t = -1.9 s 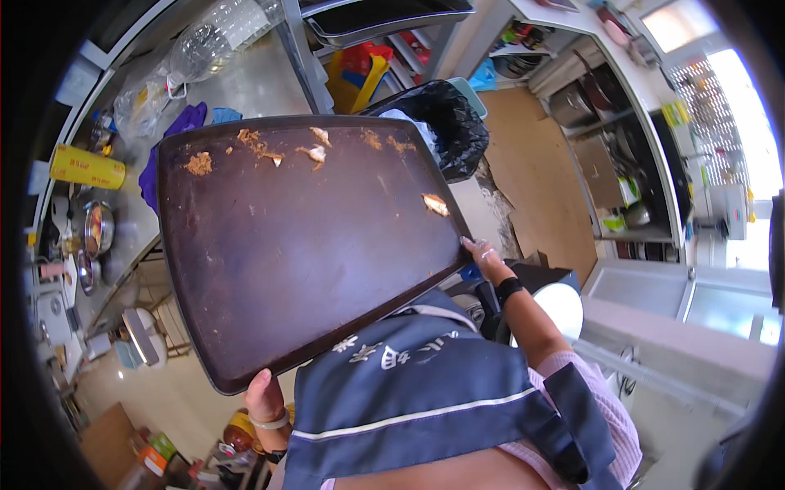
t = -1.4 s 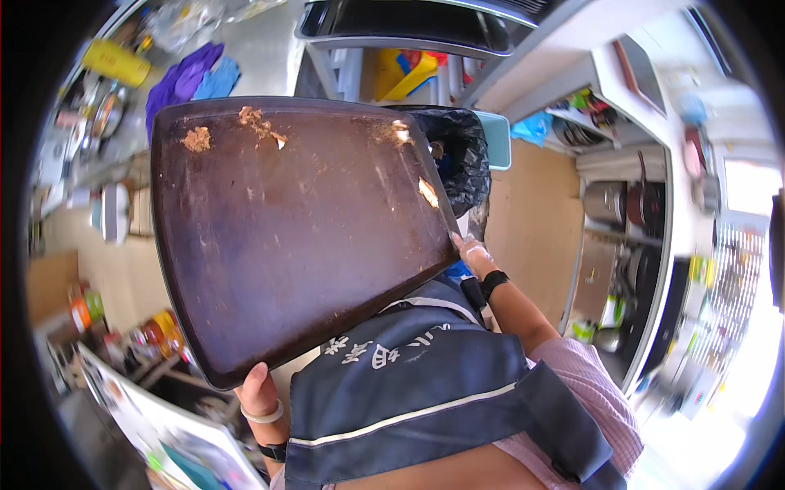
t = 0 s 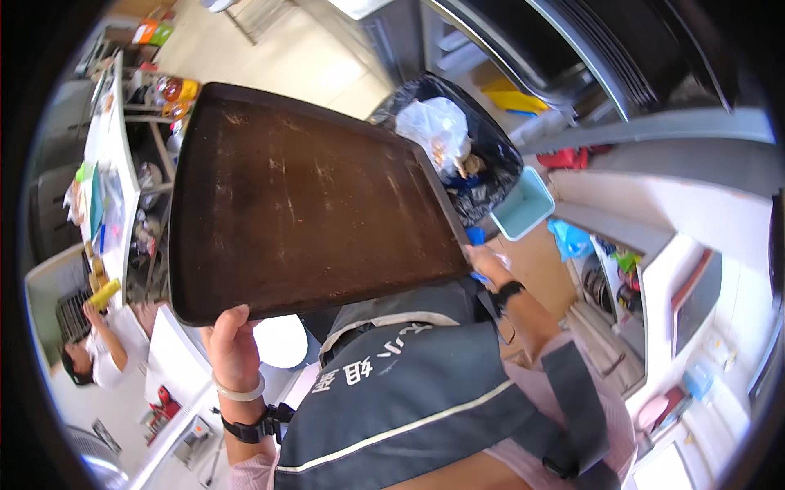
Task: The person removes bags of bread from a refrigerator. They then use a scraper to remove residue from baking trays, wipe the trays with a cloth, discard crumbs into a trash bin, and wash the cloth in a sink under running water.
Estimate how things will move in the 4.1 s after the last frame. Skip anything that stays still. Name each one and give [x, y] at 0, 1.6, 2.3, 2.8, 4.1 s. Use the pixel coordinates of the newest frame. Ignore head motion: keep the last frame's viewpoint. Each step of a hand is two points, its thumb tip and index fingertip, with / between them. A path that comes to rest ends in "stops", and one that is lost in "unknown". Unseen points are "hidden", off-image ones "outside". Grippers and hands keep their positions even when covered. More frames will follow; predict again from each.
large dark brown baking tray: [313, 208] [223, 219] [235, 240] [172, 261] [259, 267]
royal blue cleaning cloth: [476, 243] [270, 203] [268, 84] [371, 156] [416, 218]
clear disposable plastic glove: [487, 260] [308, 211] [287, 108] [383, 151] [440, 221]
left hand: [226, 311]/[225, 285] [245, 369]/[214, 312] [246, 398]/[217, 347] [228, 391]/[187, 337] [241, 412]/[221, 380]
right hand: [468, 247]/[472, 254] [293, 217]/[279, 219] [247, 100]/[257, 84] [351, 130]/[353, 114] [419, 230]/[413, 216]

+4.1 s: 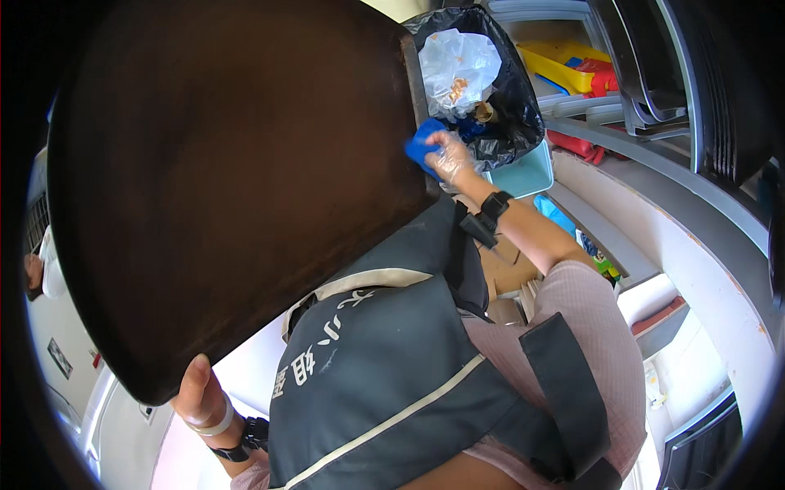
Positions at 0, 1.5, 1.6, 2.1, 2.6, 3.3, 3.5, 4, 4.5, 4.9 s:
large dark brown baking tray: [239, 171] [223, 175] [228, 171] [237, 187] [238, 211] [237, 208] [240, 201] [216, 198] [172, 215] [249, 172]
royal blue cleaning cloth: [426, 146] [436, 108] [442, 148] [425, 53] [442, 206] [414, 193] [407, 94] [353, 82] outside [447, 155]
clear disposable plastic glove: [451, 158] [460, 111] [467, 155] [457, 40] [470, 204] [435, 170] [431, 96] [378, 76] outside [471, 146]
left hand: [202, 368]/[177, 325] [158, 415]/[145, 380] [156, 409]/[137, 367] [179, 434]/[160, 394] [159, 422]/[141, 380] [165, 412]/[169, 399] [173, 418]/[164, 388] [175, 402]/[171, 383] [197, 425]/[157, 367] [178, 378]/[162, 334]
right hand: [426, 161]/[423, 144] [439, 119]/[437, 103] [447, 166]/[445, 151] [438, 39]/[431, 16] [454, 217]/[449, 202] [424, 178]/[405, 166] [410, 89]/[408, 68] [352, 64]/[351, 55] outside [443, 148]/[453, 155]

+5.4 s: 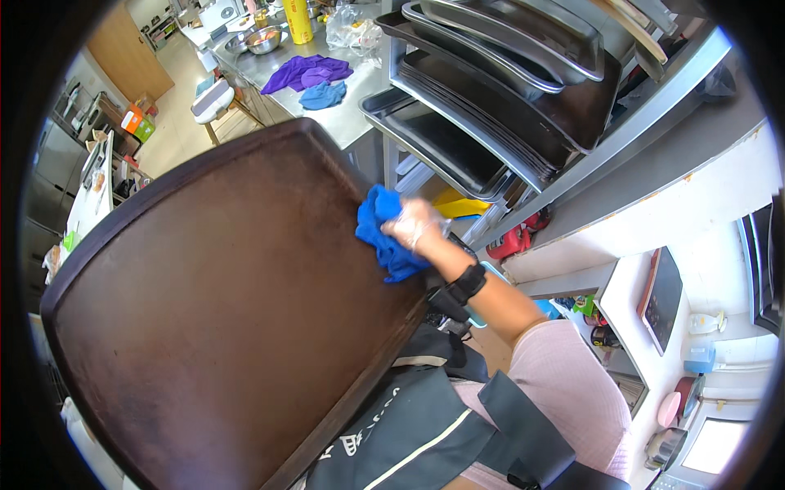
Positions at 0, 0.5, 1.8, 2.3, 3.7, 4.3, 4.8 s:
large dark brown baking tray: [239, 312] [319, 228] hidden hidden hidden hidden hidden
royal blue cleaning cloth: [386, 233] [484, 153] outside [590, 485] outside outside outside
clear disposable plastic glove: [415, 224] [518, 147] outside [586, 483] outside outside outside
left hand: [228, 464]/[218, 438] [200, 366]/[213, 336] [529, 323]/[522, 319] [588, 436]/[584, 431] outside outside outside
right hand: [383, 224]/[390, 217] [490, 143]/[498, 142] outside [590, 479]/[599, 476] outside outside outside

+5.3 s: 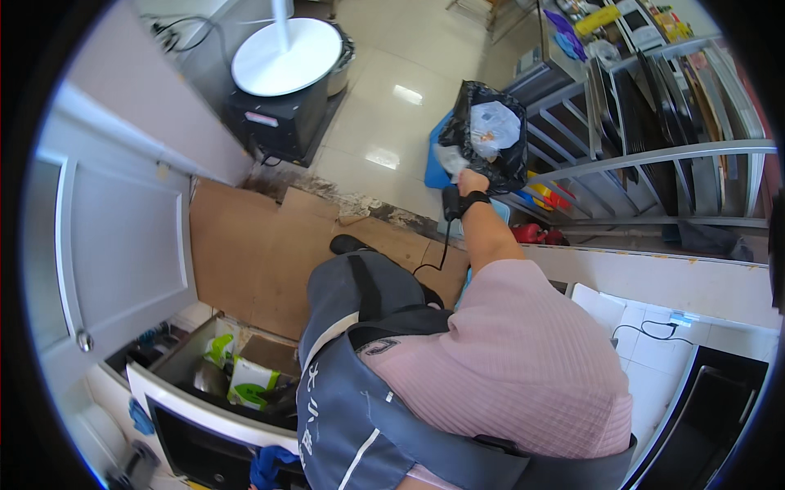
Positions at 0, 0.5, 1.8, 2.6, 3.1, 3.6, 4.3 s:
royal blue cleaning cloth: [270, 465] [290, 485] outside [233, 489] outside [231, 475] outside
left hand: [243, 476]/[238, 476] [223, 475]/[217, 474] outside outside outside [241, 487]/[233, 486] outside
right hand: [463, 169]/[459, 170] [482, 121]/[479, 123] outside outside outside outside outside

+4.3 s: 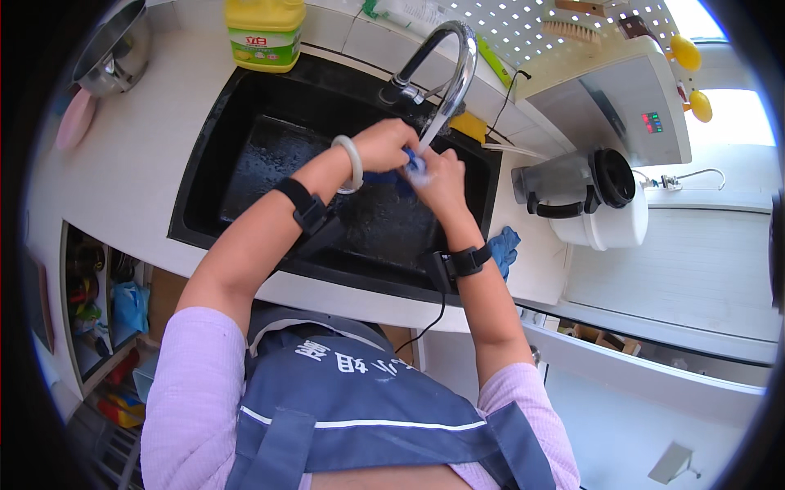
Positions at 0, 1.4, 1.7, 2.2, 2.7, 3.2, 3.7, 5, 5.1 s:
royal blue cleaning cloth: [399, 171] [415, 173] [396, 179] [378, 198] [393, 187] [426, 174] [410, 171] [335, 199] [318, 213]
left hand: [403, 154]/[414, 146] [401, 172]/[402, 164] [375, 156]/[373, 154] [382, 166]/[396, 171] [371, 166]/[389, 165] [361, 154]/[379, 158] [382, 174]/[387, 166] [328, 175]/[346, 189] [317, 177]/[332, 191]
right hand: [410, 169]/[418, 151] [413, 172]/[417, 153] [417, 174]/[426, 156] [380, 171]/[385, 172] [409, 192]/[406, 179] [485, 159]/[484, 149] [437, 158]/[432, 149] [334, 231]/[326, 203] [320, 242]/[323, 211]

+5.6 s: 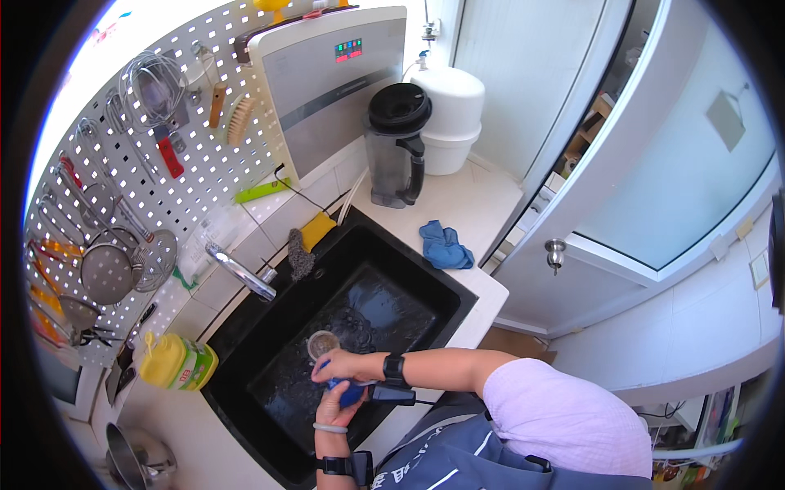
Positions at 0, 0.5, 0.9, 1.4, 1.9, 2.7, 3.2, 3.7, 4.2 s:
royal blue cleaning cloth: [345, 388] [319, 404] [341, 395] [368, 383] [394, 371] outside outside outside [635, 481]
left hand: [345, 384]/[344, 370] [307, 403]/[327, 385] [308, 376]/[309, 373] [335, 367]/[322, 356] [346, 367]/[335, 345] outside outside outside [641, 479]/[641, 475]
right hand: [315, 376]/[315, 376] [291, 392]/[279, 396] [279, 391]/[279, 392] [302, 379]/[300, 381] [428, 373]/[419, 364] outside outside outside unknown

